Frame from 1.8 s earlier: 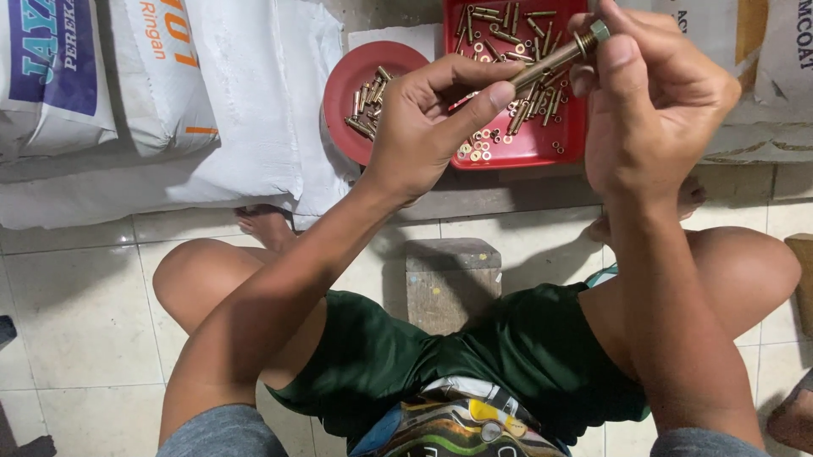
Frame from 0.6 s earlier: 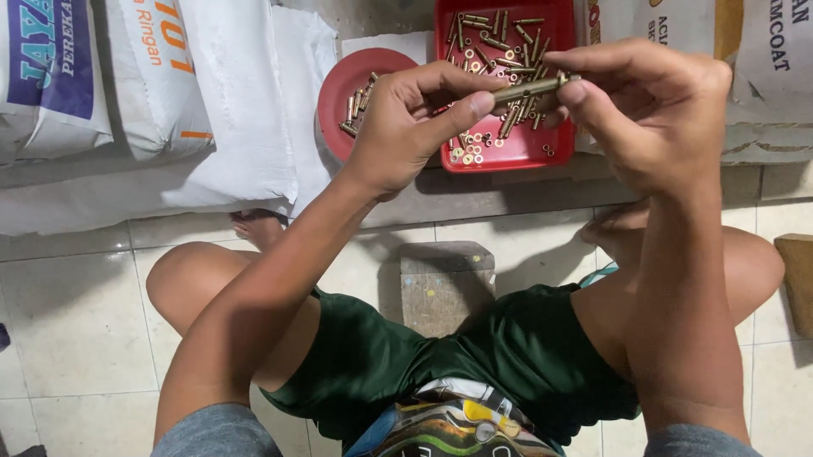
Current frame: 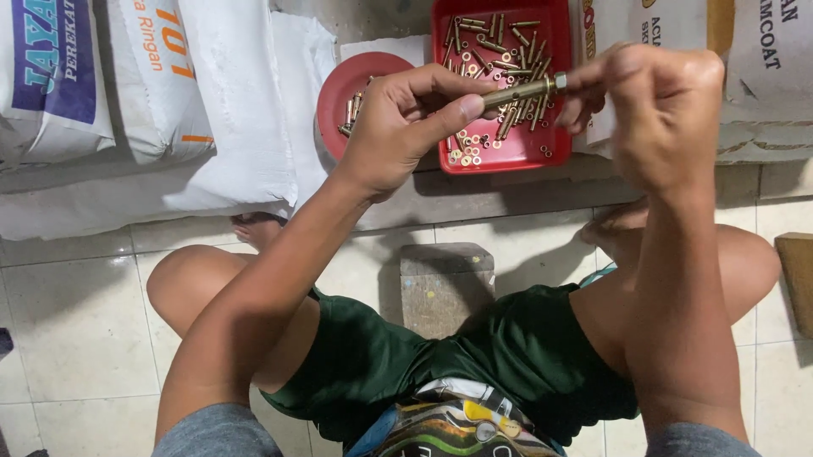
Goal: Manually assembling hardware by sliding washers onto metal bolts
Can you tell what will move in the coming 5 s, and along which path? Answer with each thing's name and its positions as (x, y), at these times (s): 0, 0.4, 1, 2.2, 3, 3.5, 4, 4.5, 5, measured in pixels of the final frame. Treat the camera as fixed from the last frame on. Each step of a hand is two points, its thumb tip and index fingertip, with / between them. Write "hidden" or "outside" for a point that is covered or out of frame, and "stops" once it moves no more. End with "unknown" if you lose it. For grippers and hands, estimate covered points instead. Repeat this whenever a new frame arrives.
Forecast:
brass anchor bolt with nut: (518, 93) (518, 98) (515, 99) (433, 92) (418, 83) (421, 76) (424, 70) (428, 63) (425, 61)
left hand: (477, 110)/(490, 91) (477, 116)/(490, 94) (471, 116)/(486, 96) (400, 104)/(409, 85) (202, 437)/(181, 410) unknown
right hand: (606, 51)/(570, 87) (645, 41)/(569, 74) (568, 64)/(566, 100) (464, 100)/(466, 90) (446, 79)/(450, 86) (480, 87)/(480, 77) (469, 92)/(468, 95) (456, 76)/(448, 44) (450, 55)/(451, 57)

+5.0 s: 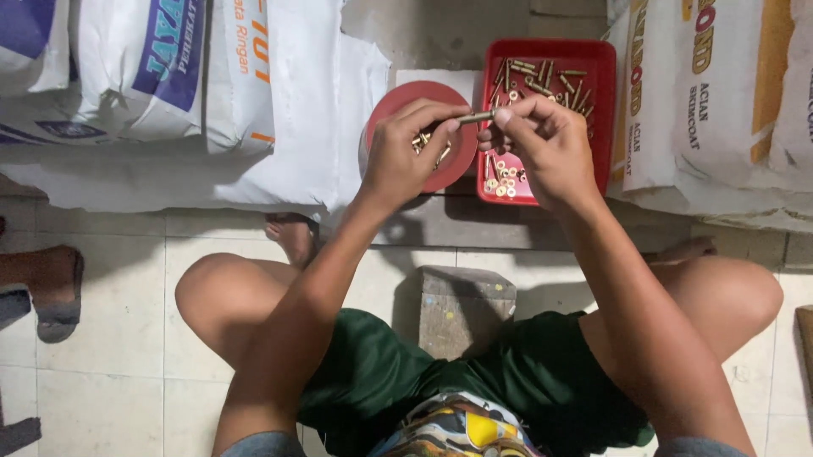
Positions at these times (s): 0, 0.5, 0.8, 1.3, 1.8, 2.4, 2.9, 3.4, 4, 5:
brass anchor bolt with nut: (476, 117) (427, 129) hidden hidden hidden hidden hidden hidden hidden hidden
brass anchor bolt: hidden hidden hidden hidden hidden (534, 140) (554, 108) (536, 110) (526, 121) (525, 119)
left hand: (454, 120)/(467, 107) (409, 138)/(418, 123) (412, 144)/(411, 116) (513, 149)/(523, 130) (504, 168)/(509, 155) (518, 155)/(523, 145) (533, 110)/(538, 87) (511, 107)/(511, 80) (509, 129)/(522, 119) (511, 131)/(515, 119)
right hand: (498, 114)/(498, 116) (447, 119)/(442, 135) (501, 135)/(505, 119) (542, 168)/(537, 139) (532, 162)/(527, 151) (538, 142)/(546, 139) (581, 113)/(581, 108) (556, 115)/(556, 111) (546, 121)/(552, 119) (542, 119)/(545, 115)

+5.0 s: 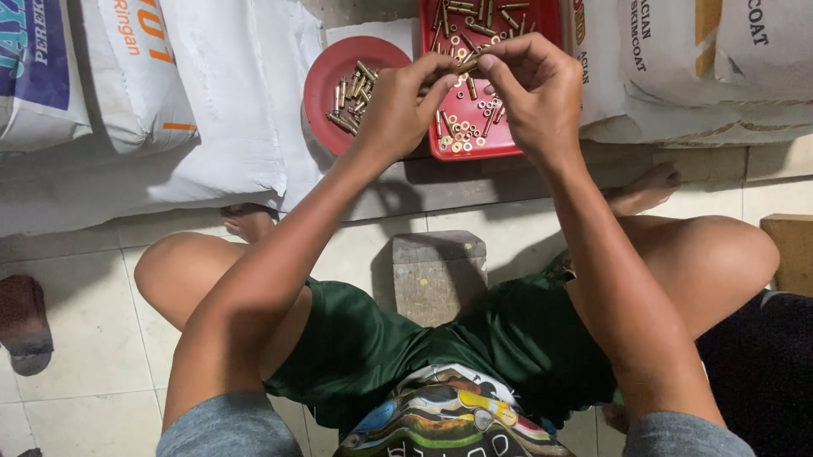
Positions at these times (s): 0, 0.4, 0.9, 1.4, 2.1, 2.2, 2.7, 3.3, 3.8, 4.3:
brass anchor bolt: (466, 66) (451, 87) (435, 105) (433, 96) (450, 66) (454, 76) (449, 83) (442, 67) (441, 106) (377, 54)
small brass washer: hidden hidden hidden hidden (477, 47) (469, 62) (461, 69) (449, 58) (452, 104) (389, 52)
left hand: (453, 83)/(456, 67) (448, 101)/(448, 101) (422, 118)/(424, 106) (422, 111)/(421, 108) (435, 104)/(440, 91) (436, 109)/(444, 94) (442, 100)/(445, 86) (435, 89)/(432, 88) (430, 118)/(432, 109) (362, 68)/(365, 53)
right hand: (483, 64)/(486, 58) (471, 62)/(465, 65) (474, 128)/(471, 120) (469, 135)/(469, 125) (489, 61)/(494, 40) (473, 70)/(475, 51) (472, 69)/(466, 57) (485, 51)/(473, 16) (480, 145)/(491, 130) (467, 131)/(470, 123)

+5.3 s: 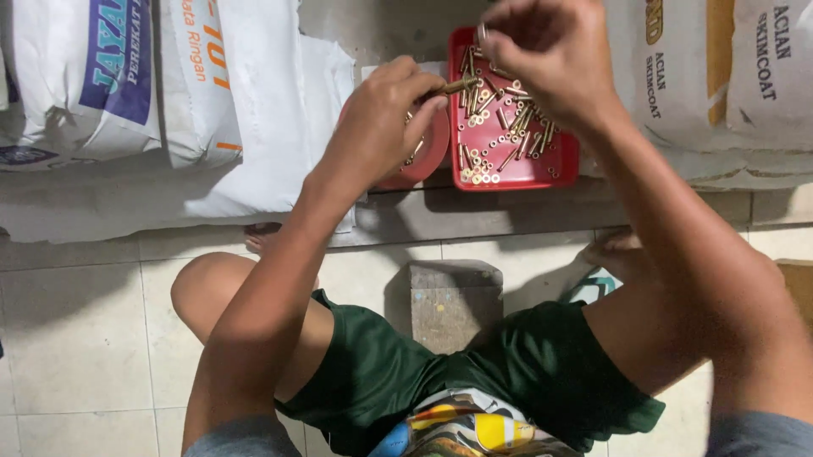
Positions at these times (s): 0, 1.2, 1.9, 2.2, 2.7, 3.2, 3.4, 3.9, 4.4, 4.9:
brass anchor bolt: (459, 85) (487, 124) (476, 120) (482, 123) (485, 124) (485, 122) (485, 121) (484, 121) (488, 119) (494, 123)
small brass washer: (470, 83) (499, 123) (489, 119) (495, 123) (495, 123) (496, 120) (496, 119) (496, 119) (498, 117) (505, 121)
small hex nut: (483, 32) (509, 118) (496, 114) (503, 119) (505, 120) (504, 116) (504, 116) (504, 115) (507, 113) (518, 115)
left hand: (436, 99)/(440, 87) (469, 136)/(479, 125) (463, 136)/(467, 123) (469, 135)/(472, 123) (472, 135)/(473, 124) (472, 134)/(476, 122) (471, 134)/(475, 120) (470, 134)/(476, 120) (472, 133)/(479, 119) (477, 136)/(483, 124)
right hand: (490, 44)/(492, 23) (515, 126)/(512, 112) (503, 122)/(498, 116) (507, 125)/(502, 118) (506, 125)/(503, 114) (505, 119)/(501, 109) (506, 120)/(501, 109) (505, 119)/(502, 108) (511, 124)/(509, 103) (520, 126)/(516, 93)

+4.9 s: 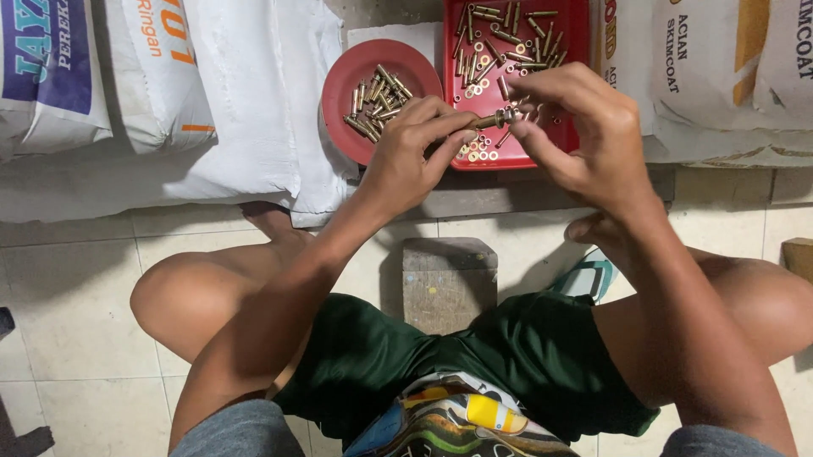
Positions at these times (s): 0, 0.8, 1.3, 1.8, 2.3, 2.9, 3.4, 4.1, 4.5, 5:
brass anchor bolt: (489, 121) (481, 120) (481, 109) (484, 104) (481, 99) (468, 98) (453, 94) (404, 142) (381, 111) hidden
left hand: (469, 136)/(476, 121) (461, 131)/(469, 116) (457, 114)/(470, 93) (456, 110)/(470, 86) (457, 111)/(469, 87) (445, 111)/(455, 92) (423, 103)/(435, 83) (387, 154)/(392, 142) (386, 122)/(384, 105) (472, 120)/(482, 104)
right hand: (517, 126)/(512, 88) (513, 119)/(514, 121) (504, 123)/(498, 101) (517, 110)/(516, 101) (516, 103)/(514, 97) (504, 95)/(499, 89) (481, 107)/(481, 89) (425, 138)/(424, 137) (475, 89)/(473, 74) (506, 146)/(502, 123)

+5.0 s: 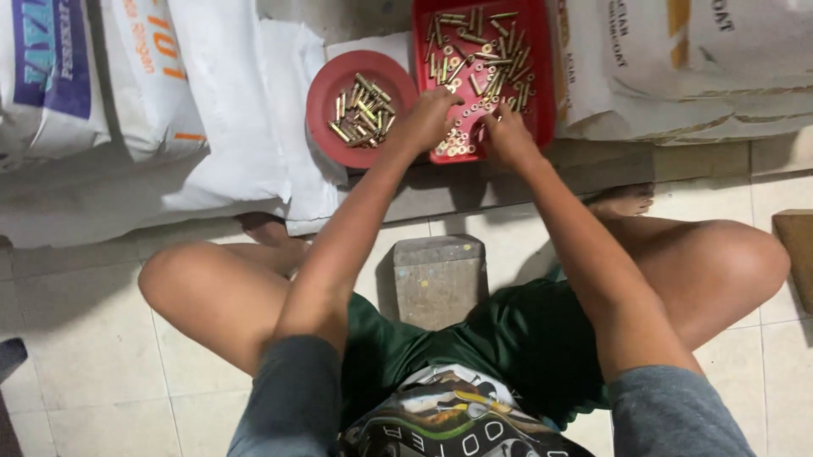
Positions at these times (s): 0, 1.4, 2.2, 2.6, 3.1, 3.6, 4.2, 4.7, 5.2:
thin brass bolt: hidden (460, 92) (437, 119) (424, 93) (446, 106) (453, 108) (431, 104) (434, 116) (430, 125)
brass anchor sleeve: hidden hidden hidden (504, 88) (494, 58) (470, 83) (420, 72) (429, 93) (425, 105)
left hand: (452, 121)/(459, 105) (454, 96)/(458, 91) (425, 123)/(426, 120) (407, 98)/(410, 95) (436, 112)/(438, 103) (449, 97)/(459, 97) (422, 94)/(444, 96) (431, 112)/(453, 125) (432, 123)/(427, 142)
right hand: (488, 144)/(482, 123) (471, 99)/(468, 93) (491, 114)/(497, 105) (512, 86)/(513, 68) (513, 62)/(508, 48) (477, 81)/(474, 61) (439, 118)/(424, 66) (439, 136)/(422, 68) (439, 139)/(419, 82)

